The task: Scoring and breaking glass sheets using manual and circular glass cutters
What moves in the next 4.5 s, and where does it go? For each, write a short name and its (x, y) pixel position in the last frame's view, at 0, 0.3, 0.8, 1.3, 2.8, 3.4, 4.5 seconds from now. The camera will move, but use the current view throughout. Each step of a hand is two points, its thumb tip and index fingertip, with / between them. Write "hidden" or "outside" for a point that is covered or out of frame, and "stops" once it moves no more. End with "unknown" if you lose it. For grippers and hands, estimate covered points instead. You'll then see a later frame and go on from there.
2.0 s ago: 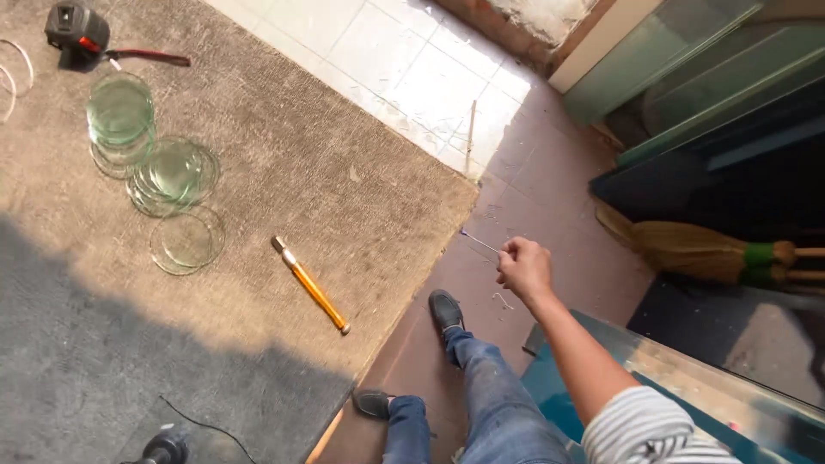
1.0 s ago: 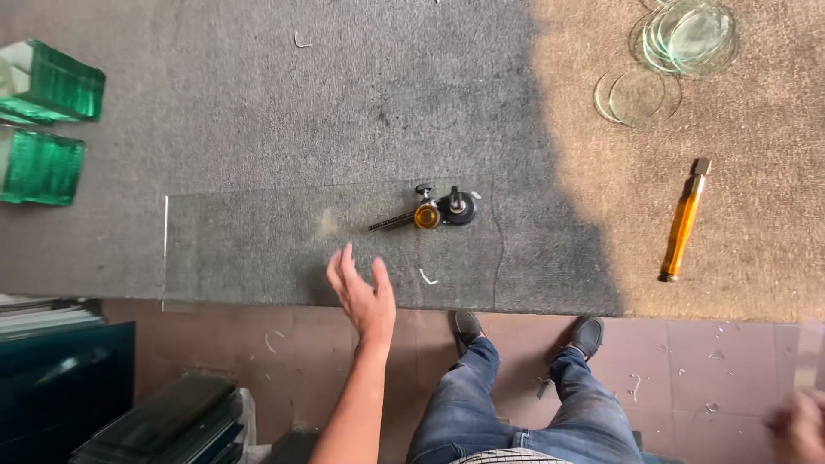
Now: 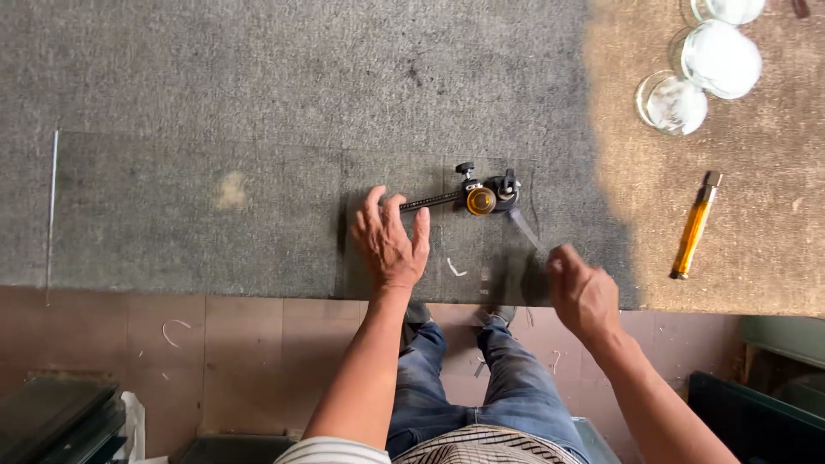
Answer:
thin cotton swab applicator: (532, 237) (532, 235) (518, 166) (565, 202) (678, 133) stops
black circular glass cutter with amber knob: (483, 197) (483, 197) (483, 197) (483, 197) (486, 195) (530, 189) (487, 199)
left hand: (424, 209)/(402, 202) (421, 207)/(397, 199) (414, 206)/(397, 207) (417, 206)/(397, 205) (378, 202)/(346, 189) (381, 198)/(349, 186) (385, 197)/(344, 184)
right hand: (555, 267)/(555, 266) (568, 256)/(565, 258) (544, 152)/(540, 156) (603, 207)/(595, 208) (446, 198)/(440, 163) (558, 172)/(569, 154) (467, 207)/(450, 242)

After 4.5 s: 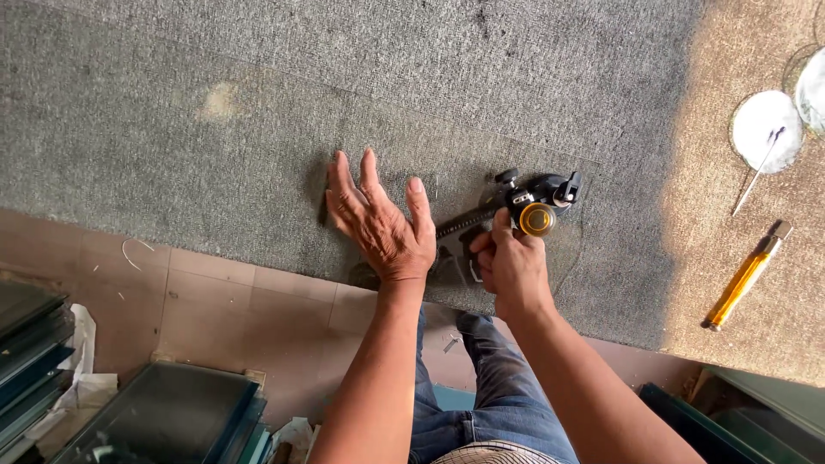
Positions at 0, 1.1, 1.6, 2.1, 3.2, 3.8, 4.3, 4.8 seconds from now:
black circular glass cutter with amber knob: (530, 205) (538, 185) (529, 163) (546, 174) (568, 193) (570, 164) (681, 128) (660, 36)
yellow pen-style glass cutter: (746, 277) (746, 277) (746, 277) (746, 277) (746, 277) (746, 277) (743, 257) outside
left hand: (415, 181)/(366, 153) (429, 183)/(370, 149) (428, 184)/(367, 151) (431, 180)/(377, 150) (578, 220)/(550, 196) (619, 186)/(622, 151) outside (604, 71)/outside
right hand: (505, 210)/(475, 246) (518, 169)/(460, 192) (501, 161)/(495, 193) (504, 131)/(518, 137) (568, 199)/(559, 176) (508, 184)/(499, 154) (710, 255)/(717, 251) (804, 283)/(795, 271)

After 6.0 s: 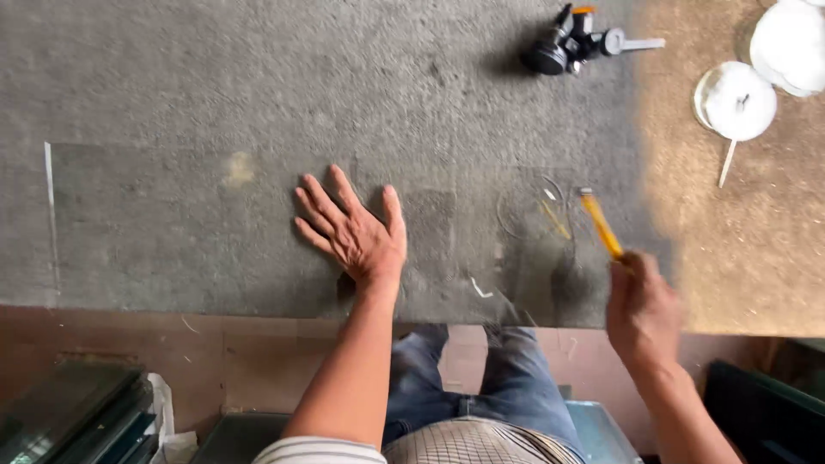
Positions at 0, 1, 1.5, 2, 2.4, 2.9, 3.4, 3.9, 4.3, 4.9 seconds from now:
black circular glass cutter with amber knob: (577, 45) (577, 45) (592, 55) (756, 275) (729, 344) (774, 340) (745, 338) (713, 340) (688, 353) (650, 298)
yellow pen-style glass cutter: (606, 232) (756, 215) stops
long clear glass sheet: (309, 238) (334, 240) (361, 243) (349, 241) (352, 238) (378, 229) (375, 222) (385, 217) stops
left hand: (384, 187)/(329, 167) (347, 311)/(357, 325) (389, 304)/(407, 318) (397, 293)/(416, 306) (392, 297)/(392, 298) (420, 312)/(424, 318) (411, 300)/(425, 327) (464, 322)/(456, 338) (646, 361)/(644, 302) (603, 296)/(607, 264)
right hand: (612, 261)/(614, 262) (661, 94)/(670, 69) (607, 72)/(605, 75) (761, 310)/(752, 335) (736, 377)/(734, 400) (779, 365)/(763, 360) (743, 349)/(728, 341) (715, 360)/(711, 349) (683, 354)/(679, 345) (686, 306)/(688, 300)

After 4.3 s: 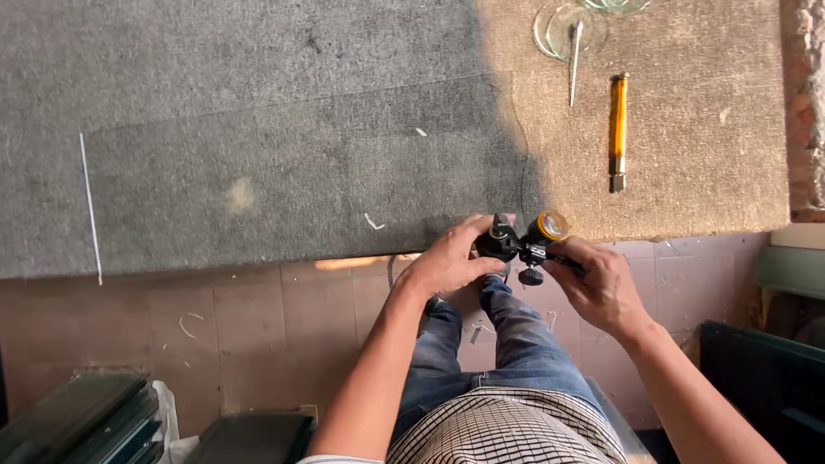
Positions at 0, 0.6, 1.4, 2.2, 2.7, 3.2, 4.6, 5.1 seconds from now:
black circular glass cutter with amber knob: (527, 246) (511, 215) (515, 207) (517, 212) (513, 211) (516, 211) (502, 200) (498, 197)
left hand: (507, 267)/(505, 216) (494, 228)/(481, 192) (501, 227)/(487, 181) (496, 227)/(491, 182) (514, 216)/(493, 183) (510, 212)/(493, 183) (502, 221)/(491, 185) (497, 219)/(490, 175)
right hand: (548, 261)/(544, 253) (558, 222)/(563, 218) (573, 198)/(577, 200) (569, 217)/(575, 216) (567, 217)/(575, 214) (583, 209)/(588, 209) (492, 207)/(504, 196) (488, 189)/(501, 186)

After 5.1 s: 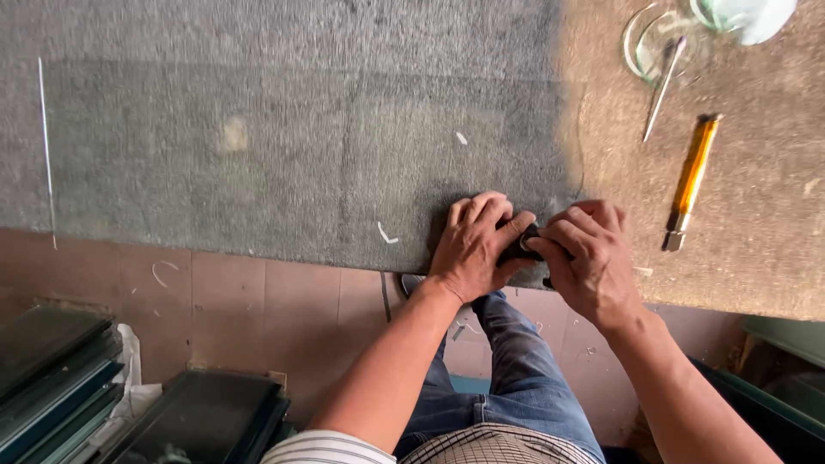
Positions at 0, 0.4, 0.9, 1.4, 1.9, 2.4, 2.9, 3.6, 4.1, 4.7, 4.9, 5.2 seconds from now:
thin cotton swab applicator: (664, 88) (664, 88) (664, 88) (664, 88) (600, 203) (543, 303) (506, 279) (540, 334) (715, 313) (771, 348) (793, 362) (770, 330)
black circular glass cutter with amber knob: (534, 244) (522, 237) (558, 249) (565, 251) stops
left hand: (524, 262)/(527, 214) (513, 228)/(500, 232) (371, 187)/(327, 155) (374, 184)/(322, 152) (368, 185)/(316, 155) (368, 185)/(316, 154) (371, 185)/(320, 153) (367, 185)/(318, 153) (364, 168)/(315, 154) (374, 169)/(323, 158) (376, 172)/(322, 161) (381, 172)/(328, 160)
right hand: (527, 235)/(541, 234) (525, 220)/(543, 223) (627, 269)/(632, 272) (664, 150)/(673, 156) (674, 231)/(670, 238) (547, 343)/(541, 337) (508, 320)/(499, 317) (548, 375)/(542, 375) (713, 338)/(708, 336) (720, 323)/(717, 327) (793, 392)/(790, 389) (824, 317)/outside

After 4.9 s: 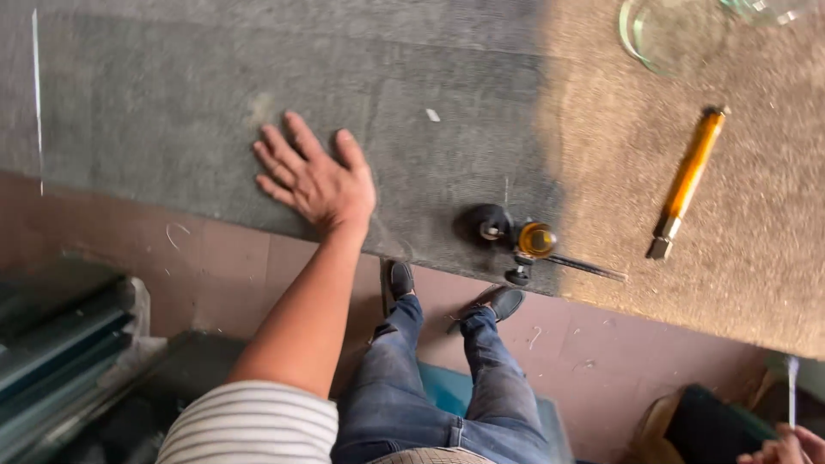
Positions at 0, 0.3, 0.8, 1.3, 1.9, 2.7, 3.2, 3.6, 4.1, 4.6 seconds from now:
thin cotton swab applicator: (792, 393) (771, 356) (694, 224) (508, 188) (727, 82) (746, 76) (746, 76) hidden hidden hidden
black circular glass cutter with amber knob: (522, 240) (522, 240) (522, 240) (522, 240) (522, 240) (530, 227) (543, 234) (542, 233) (536, 240) (484, 231)
left hand: (342, 133)/(287, 116) (348, 135)/(292, 116) (348, 129)/(292, 108) (351, 127)/(295, 106) (344, 126)/(288, 104) (347, 123)/(292, 105) (358, 127)/(301, 108) (353, 129)/(302, 108) (358, 125)/(299, 103) (344, 144)/(310, 95)
right hand: (786, 425)/(784, 422) outside (699, 224)/(702, 224) (547, 158)/(541, 169) (739, 124)/(733, 127) (593, 255)/(597, 243) (609, 258)/(616, 264) (615, 261)/(618, 262) (596, 269)/(601, 276) (437, 269)/(431, 295)

